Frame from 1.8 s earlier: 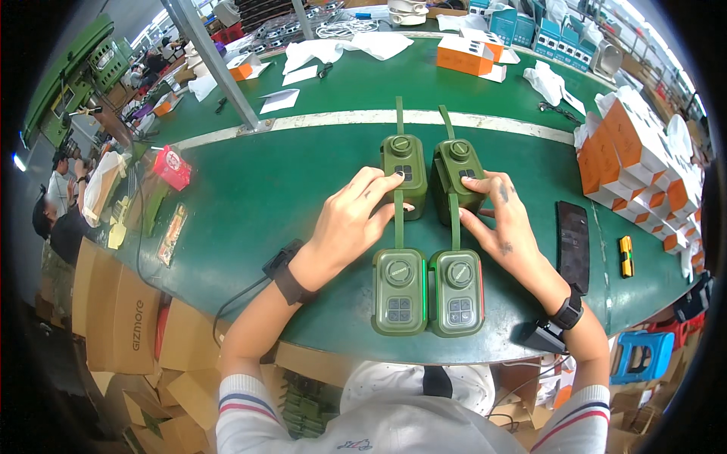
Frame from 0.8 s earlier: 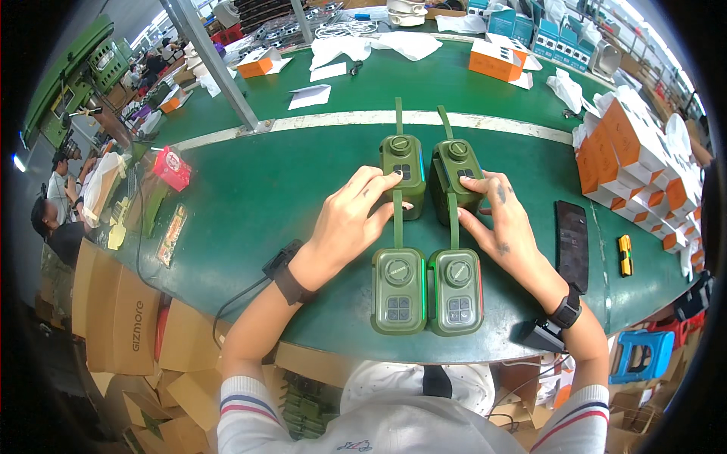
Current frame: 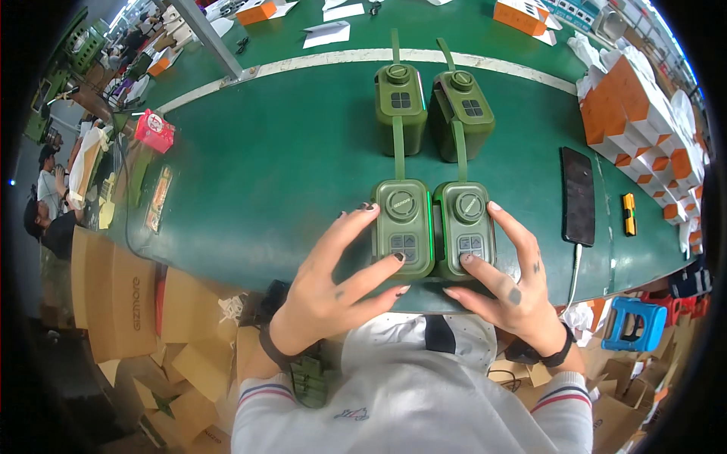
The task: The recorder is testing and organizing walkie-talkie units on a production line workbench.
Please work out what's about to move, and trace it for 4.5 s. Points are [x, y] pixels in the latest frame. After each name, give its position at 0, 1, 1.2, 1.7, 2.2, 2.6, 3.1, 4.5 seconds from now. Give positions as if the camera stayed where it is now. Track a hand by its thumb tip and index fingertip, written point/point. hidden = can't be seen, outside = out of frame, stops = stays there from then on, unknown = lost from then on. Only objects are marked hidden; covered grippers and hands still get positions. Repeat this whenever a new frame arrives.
green walkie-talkie speaker: [402, 229] [403, 235] [402, 231] [404, 231] [405, 225] [404, 235] [300, 7] [508, 0]
green walkie-talkie speaker: [466, 230] [465, 235] [464, 233] [465, 233] [466, 228] [485, 236] [499, 25] [588, 37]
green walkie-talkie speaker: [401, 108] [401, 108] [401, 108] [401, 108] [401, 108] [401, 108] [401, 108] [410, 146]
green walkie-talkie speaker: [461, 113] [461, 113] [461, 113] [461, 113] [461, 113] [461, 113] [461, 113] [465, 154]
left hand: [391, 282]/[397, 254] [404, 284]/[400, 262] [400, 281]/[394, 256] [399, 284]/[393, 257] [397, 285]/[390, 250] [411, 283]/[414, 187] [315, 25]/outside [409, 196]/[404, 159]
right hand: [457, 290]/[465, 259] [442, 286]/[468, 259] [439, 285]/[462, 257] [439, 285]/[463, 257] [443, 284]/[466, 248] [475, 283]/[491, 192] [492, 36]/outside [460, 204]/[469, 172]

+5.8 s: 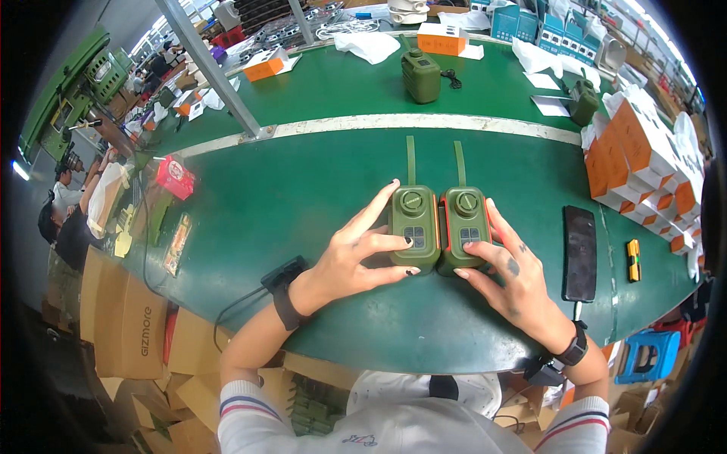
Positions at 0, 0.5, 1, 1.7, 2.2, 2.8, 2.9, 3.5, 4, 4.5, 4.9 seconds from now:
green walkie-talkie speaker: [413, 227] [414, 227] [414, 227] [415, 230] [415, 227] [354, 90] [339, 77] [357, 62] stops
green walkie-talkie speaker: [466, 228] [464, 229] [465, 228] [465, 231] [467, 228] [471, 82] [467, 69] [530, 67] stops
left hand: [409, 270]/[408, 240] [409, 268]/[410, 240] [409, 270]/[409, 236] [410, 270]/[422, 231] [414, 269]/[429, 219] [345, 113]/[368, 74] [335, 98]/[348, 61] [364, 132]/[371, 99] [403, 268]/[410, 253] [399, 283]/[403, 274] [402, 296]/[408, 278]
right hand: [463, 275]/[468, 246] [464, 274]/[468, 246] [463, 276]/[469, 242] [462, 273]/[475, 234] [465, 273]/[480, 210] [470, 110]/[468, 51] [464, 98]/[465, 47] [443, 169]/[441, 135] [420, 262]/[410, 263] [408, 281]/[395, 282] [412, 293]/[396, 295]

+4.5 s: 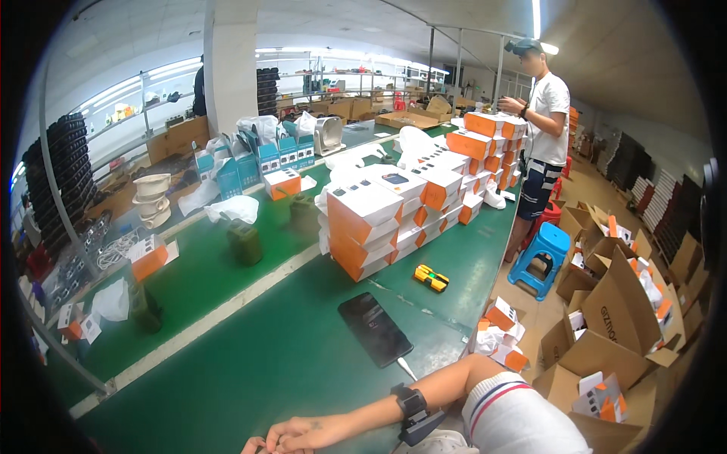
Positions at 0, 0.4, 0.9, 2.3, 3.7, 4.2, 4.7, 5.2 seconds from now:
green walkie-talkie speaker: [244, 243] [244, 243] [244, 243] [208, 187] [123, 345] stops
black smartphone: [375, 329] [375, 329] [375, 329] [375, 329] [375, 329] [375, 329] [363, 326] [381, 308]
white charging cable: [407, 369] [407, 369] [407, 369] [407, 369] [407, 369] [407, 369] [404, 383] [452, 311]
left hand: [275, 453]/[271, 445] outside/[275, 446] outside/[280, 446] [283, 448]/[287, 442] [234, 434]/[231, 424] [236, 434]/[232, 431] [234, 435]/[229, 428] [233, 433]/[228, 425]
right hand: [279, 447]/[275, 453] [288, 452]/outside outside [212, 179]/[239, 160] [133, 298]/[131, 264] outside/[348, 433] [439, 390]/[438, 383] [479, 312]/[480, 306]

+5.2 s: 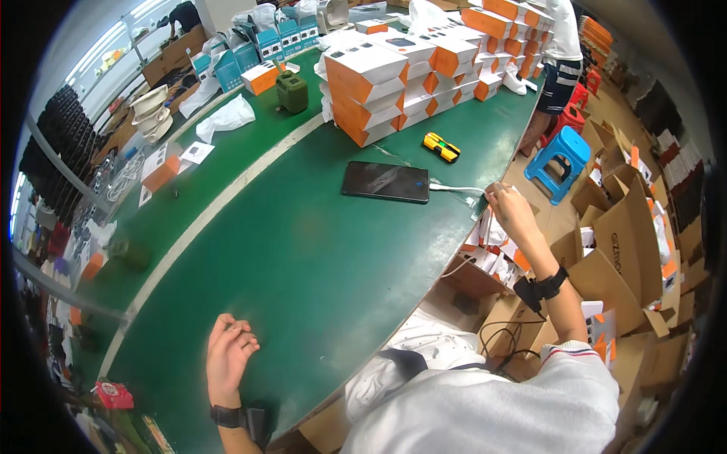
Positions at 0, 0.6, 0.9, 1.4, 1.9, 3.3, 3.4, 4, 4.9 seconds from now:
green walkie-talkie speaker: [133, 254] [133, 254] [133, 254] [133, 254] [133, 254] [133, 254] [133, 254] [169, 191] [160, 365]
green walkie-talkie speaker: hidden hidden [85, 338] [85, 338] [85, 338] [85, 338] [85, 338] [112, 286] [165, 372]
black smartphone: [386, 182] [324, 241] stops
white charging cable: [460, 190] [392, 263] stops
left hand: [236, 327]/[231, 320] [242, 326]/[239, 319] [260, 318]/[257, 308] [236, 312]/[229, 303] [231, 317]/[225, 310] [164, 296]/[150, 292] [149, 291]/[133, 289] [131, 278]/[107, 279] [219, 359]/[195, 342]
right hand: [489, 196]/[491, 190] [253, 297]/[253, 304] [200, 270]/[198, 272] [195, 269]/[195, 271] [193, 275]/[192, 275] [195, 293]/[187, 298] [193, 295]/[186, 301] [217, 167]/[209, 138] [238, 335]/[215, 307]

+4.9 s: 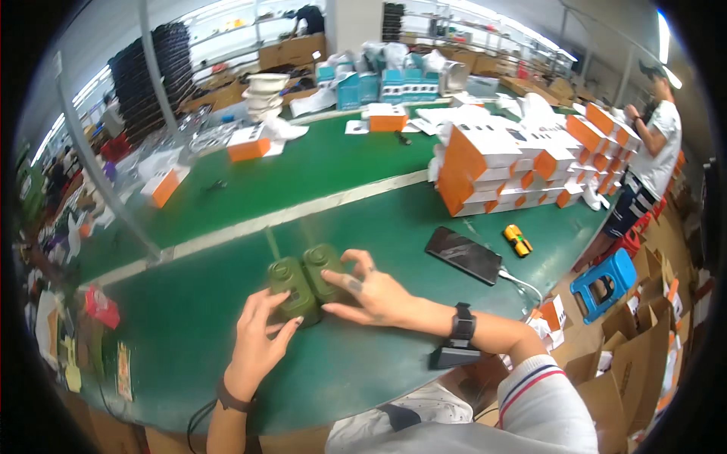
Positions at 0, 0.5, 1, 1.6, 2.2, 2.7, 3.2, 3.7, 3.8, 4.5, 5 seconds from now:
green walkie-talkie speaker: [325, 274] [322, 272] [332, 273] [334, 278] [331, 282] [327, 286] [326, 284] [334, 281] [332, 281] [384, 275] [389, 285]
green walkie-talkie speaker: [292, 291] [279, 285] [280, 280] [263, 293] [243, 308] [226, 321] [222, 321] [237, 312] [257, 304] [312, 329] [335, 332]
left hand: [297, 320]/[283, 293] [306, 317]/[300, 292] [307, 324]/[306, 299] [315, 325]/[314, 302] [319, 322]/[313, 299] [319, 323]/[314, 300] [319, 321]/[313, 299] [318, 324]/[314, 302] [315, 324]/[312, 302] [360, 306]/[351, 272] [364, 301]/[364, 264]
right hand: [333, 306]/[328, 270] [353, 303]/[343, 275] [359, 314]/[351, 287] [370, 312]/[363, 288] [371, 305]/[366, 283] [372, 302]/[365, 281] [372, 299]/[365, 278] [371, 305]/[365, 282] [369, 307]/[363, 283] [408, 283]/[401, 258] [405, 277]/[405, 246]

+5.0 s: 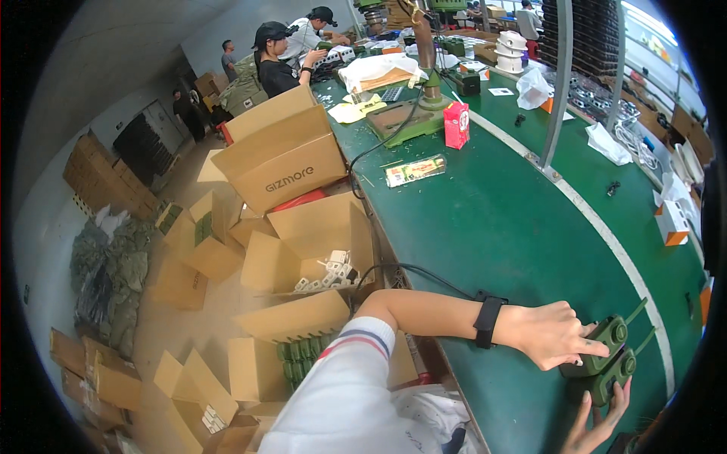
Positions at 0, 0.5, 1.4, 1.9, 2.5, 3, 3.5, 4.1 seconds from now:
left hand: [567, 363]/[602, 348] [569, 363]/[594, 353] [567, 365]/[592, 351] [561, 364]/[589, 357] stops
right hand: [592, 392]/[621, 379] [592, 393]/[630, 374] [592, 394]/[618, 381] [589, 400]/[607, 388] [574, 403]/[599, 391] stops

